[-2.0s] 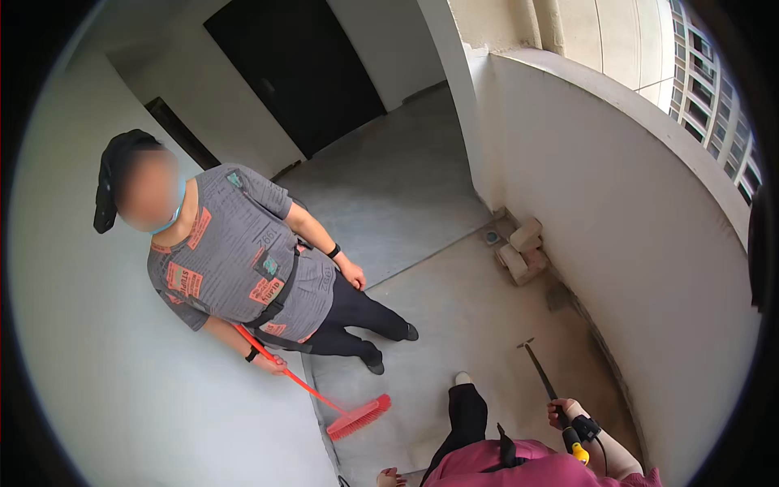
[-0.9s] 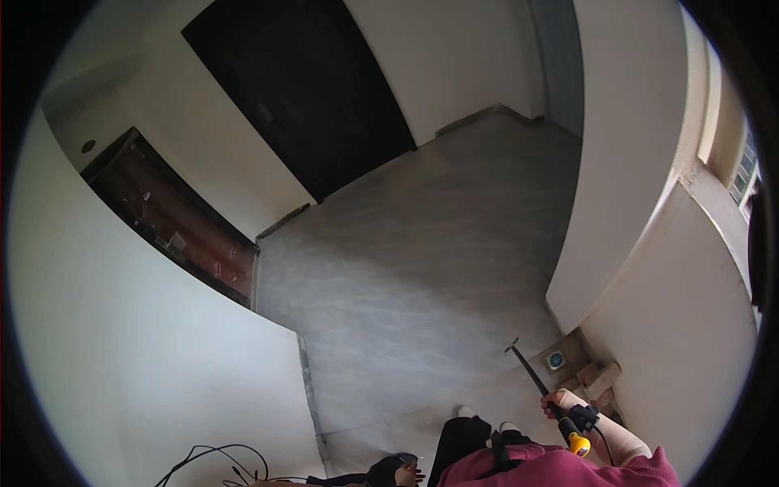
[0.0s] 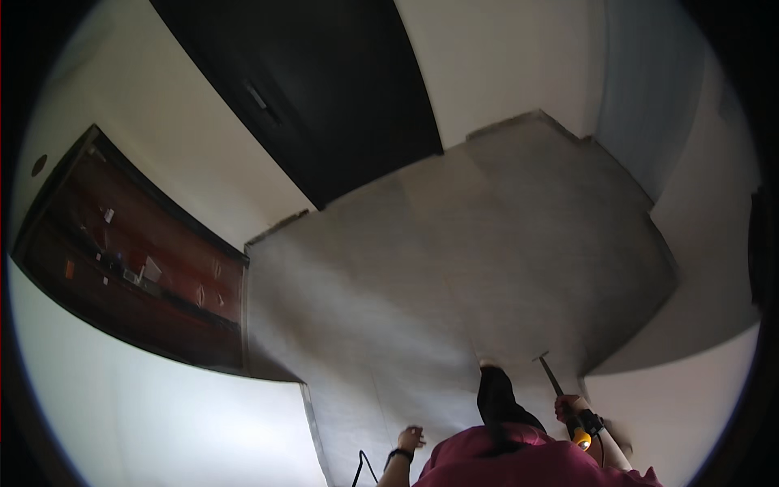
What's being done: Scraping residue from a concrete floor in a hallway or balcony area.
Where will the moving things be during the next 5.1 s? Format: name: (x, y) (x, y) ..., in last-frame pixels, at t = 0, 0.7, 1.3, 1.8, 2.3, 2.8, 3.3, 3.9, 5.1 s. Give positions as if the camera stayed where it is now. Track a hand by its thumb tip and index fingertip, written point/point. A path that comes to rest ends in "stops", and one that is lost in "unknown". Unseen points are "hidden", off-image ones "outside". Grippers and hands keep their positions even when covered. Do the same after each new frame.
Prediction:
black and yellow long-handled floor scraper: (560, 392) (501, 265) (439, 201) (362, 194) (330, 208) (349, 217) (383, 196) (410, 186) (439, 198)
left hand: (421, 428)/(421, 428) (390, 349)/(390, 353) (374, 301)/(376, 307) (388, 292)/(395, 297) (338, 232)/(343, 237) (345, 184)/(348, 184) (380, 158)/(383, 158) (418, 129)/(419, 133) (413, 137)/(412, 137)
right hand: (560, 399)/(560, 404) (506, 274)/(507, 277) (444, 204)/(447, 205) (371, 189)/(375, 187) (336, 199)/(340, 197) (352, 210)/(352, 207) (394, 192)/(395, 188) (426, 172)/(428, 169) (439, 175)/(435, 176)

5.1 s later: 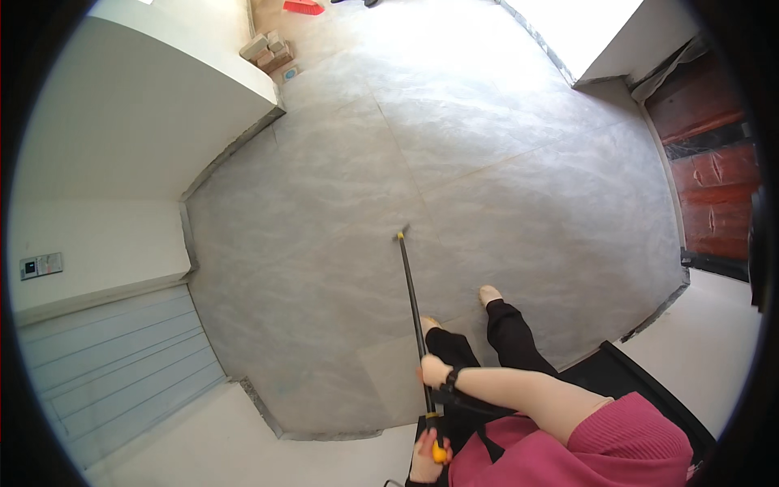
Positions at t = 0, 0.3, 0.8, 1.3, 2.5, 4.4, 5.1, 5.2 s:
black and yellow long-handled floor scraper: (417, 329) (414, 324) (402, 315) (460, 260) (477, 247) (438, 253) (424, 107) (428, 90)
left hand: (432, 431)/(437, 433) (400, 430)/(407, 435) (374, 422)/(379, 430) (430, 356)/(429, 356) (461, 358)/(463, 362) (448, 362)/(457, 369) (402, 158)/(402, 169) (408, 132)/(409, 144)
right hand: (418, 372)/(425, 374) (402, 374)/(408, 377) (383, 360)/(391, 364) (442, 299)/(439, 304) (458, 300)/(457, 307) (431, 308)/(434, 310) (409, 149)/(413, 154) (413, 126)/(418, 132)

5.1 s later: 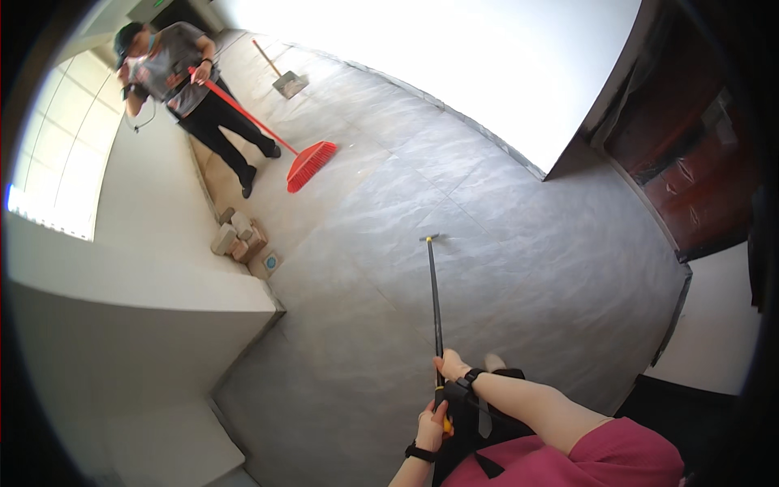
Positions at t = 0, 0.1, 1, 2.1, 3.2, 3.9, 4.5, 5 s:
black and yellow long-handled floor scraper: (437, 323) (434, 302) (422, 240) (450, 160) (444, 162) (407, 151) (366, 144) (358, 153)
left hand: (447, 401)/(447, 403) (444, 378)/(444, 380) (418, 313)/(419, 318) (439, 188)/(432, 203) (417, 174)/(415, 188) (411, 172)/(411, 186) (380, 147)/(387, 149) (368, 160)/(375, 165)
right hand: (434, 361)/(439, 362) (430, 337)/(435, 339) (411, 289)/(421, 293) (436, 194)/(438, 201) (422, 203)/(425, 206) (402, 187)/(410, 192) (380, 174)/(380, 181) (368, 180)/(372, 185)

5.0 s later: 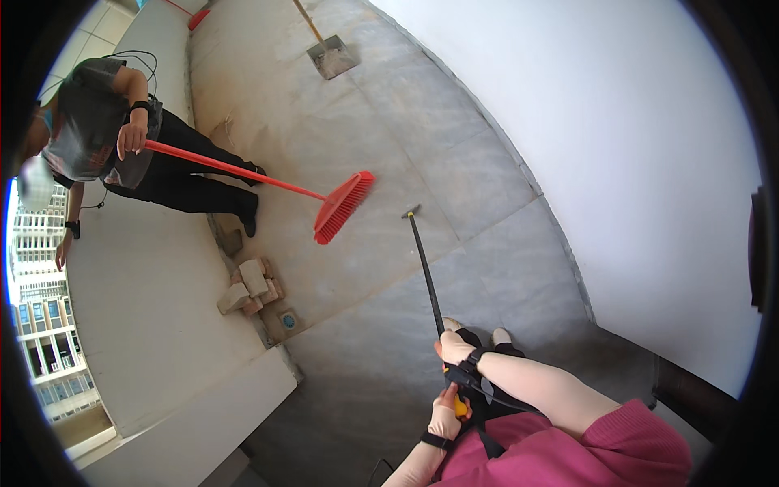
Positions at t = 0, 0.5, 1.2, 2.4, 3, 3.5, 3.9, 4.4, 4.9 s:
black and yellow long-handled floor scraper: (435, 303) (445, 324) (480, 331) (457, 319) (437, 303) (417, 306) (392, 334) (365, 344) (365, 350)
left hand: (454, 385)/(459, 390) (462, 412)/(467, 416) (541, 407)/(548, 407) (512, 374)/(521, 373) (497, 348)/(508, 350) (477, 356)/(488, 356) (436, 394)/(445, 396) (408, 405)/(418, 406) (411, 408)/(421, 409)
right hand: (436, 336)/(439, 342) (451, 358)/(449, 368) (501, 369)/(507, 375) (476, 347)/(480, 338) (460, 328)/(464, 320) (443, 332)/(448, 324) (420, 357)/(426, 359) (394, 372)/(403, 367) (395, 373)/(402, 369)

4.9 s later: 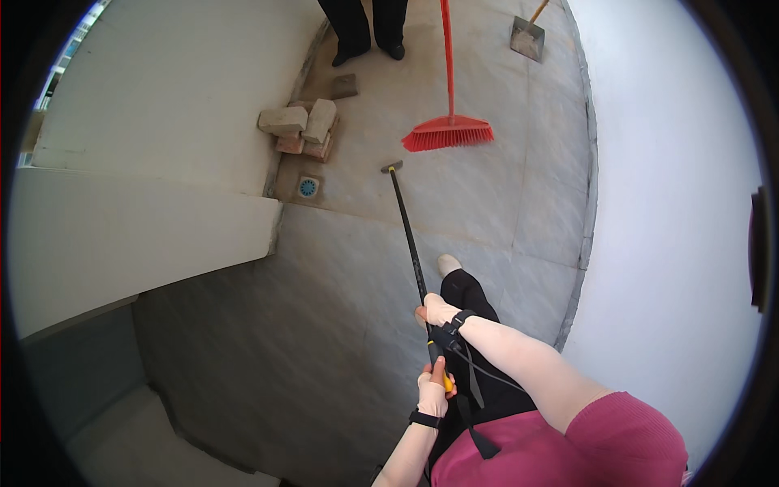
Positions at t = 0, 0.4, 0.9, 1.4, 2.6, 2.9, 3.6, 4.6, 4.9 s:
black and yellow long-handled floor scraper: (417, 270) (418, 257) (420, 257) (422, 237) (433, 251) (415, 225) (403, 201) (421, 207) (419, 200)
left hand: (441, 359)/(441, 366) (445, 339)/(453, 349) (447, 346)/(456, 353) (451, 320)/(461, 327) (464, 352)/(480, 359) (445, 305)/(461, 313) (433, 275)/(451, 283) (469, 276)/(487, 284) (464, 265)/(482, 272)
right hand: (421, 314)/(427, 315) (424, 301)/(432, 304) (424, 301)/(431, 304) (427, 282)/(435, 284) (439, 301)/(442, 301) (424, 266)/(430, 269) (409, 243)/(416, 245) (434, 249)/(440, 248) (433, 239)/(437, 241)

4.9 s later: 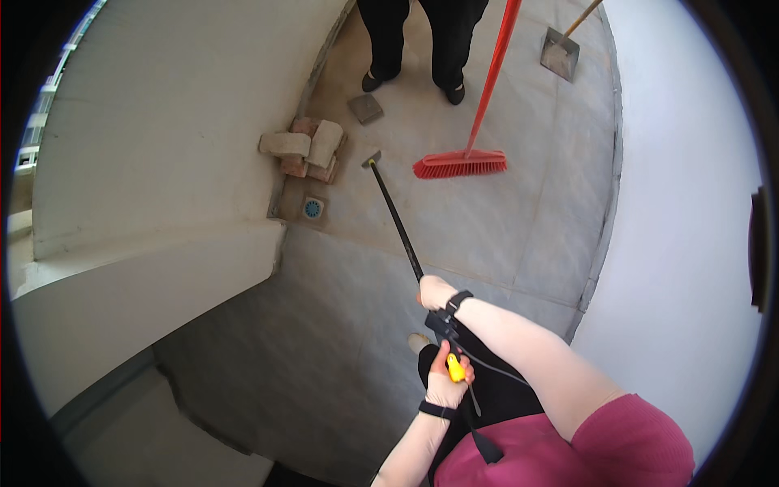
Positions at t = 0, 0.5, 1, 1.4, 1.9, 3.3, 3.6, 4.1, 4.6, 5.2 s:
black and yellow long-handled floor scraper: (414, 262) (429, 278) (449, 279) (462, 254) (501, 222) (454, 171) (498, 210) (513, 221) (517, 221) (494, 218)
left hand: (444, 342)/(460, 351) (458, 373)/(471, 381) (477, 370)/(490, 379) (510, 346)/(526, 350) (569, 281)/(585, 280) (539, 199)/(554, 198) (594, 254)/(604, 248) (606, 262)/(616, 254) (605, 257)/(615, 251) (573, 248)/(583, 238)
right hand: (425, 296)/(429, 297) (438, 325)/(446, 321) (458, 324)/(462, 319) (482, 306)/(487, 304) (522, 258)/(524, 252) (490, 196)/(494, 191) (551, 240)/(548, 238) (565, 247)/(564, 245) (559, 245)/(559, 239) (525, 232)/(525, 233)

